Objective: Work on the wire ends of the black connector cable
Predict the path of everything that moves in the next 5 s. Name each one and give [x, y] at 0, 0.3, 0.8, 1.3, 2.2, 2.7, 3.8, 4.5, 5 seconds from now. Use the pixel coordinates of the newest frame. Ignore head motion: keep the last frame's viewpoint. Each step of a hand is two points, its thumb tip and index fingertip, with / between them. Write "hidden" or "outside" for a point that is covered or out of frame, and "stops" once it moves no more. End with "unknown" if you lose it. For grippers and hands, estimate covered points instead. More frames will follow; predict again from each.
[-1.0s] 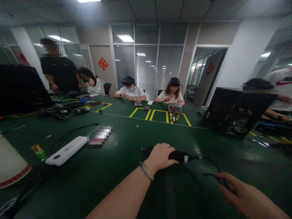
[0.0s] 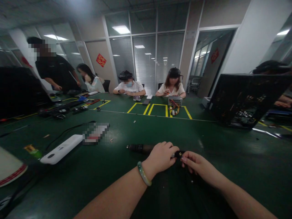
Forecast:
black connector cable: [192, 168] [196, 170] [193, 172] [196, 171] [195, 175] stops
left hand: [177, 159]/[178, 153] [174, 158]/[174, 152] [177, 160]/[176, 156] [178, 160]/[177, 157] stops
right hand: [183, 158]/[182, 163] [187, 154]/[187, 157] [183, 160]/[184, 162] [187, 153]/[186, 154] [184, 162]/[182, 162] [183, 163]/[181, 164] [183, 162]/[183, 164] [183, 163]/[182, 165] [183, 161]/[183, 165]

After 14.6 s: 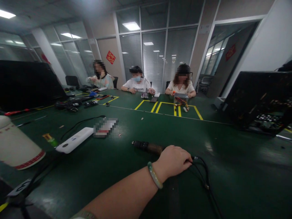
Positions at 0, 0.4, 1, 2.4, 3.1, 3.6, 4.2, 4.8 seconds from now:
black connector cable: [206, 176] [207, 176] [207, 182] stops

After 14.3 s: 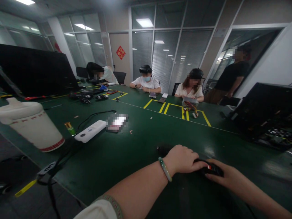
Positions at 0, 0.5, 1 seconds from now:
left hand: [208, 168]/[196, 160] [198, 164]/[199, 154] [208, 174]/[198, 157]
right hand: [209, 176]/[204, 165] [208, 169]/[204, 156] [217, 176]/[212, 166]

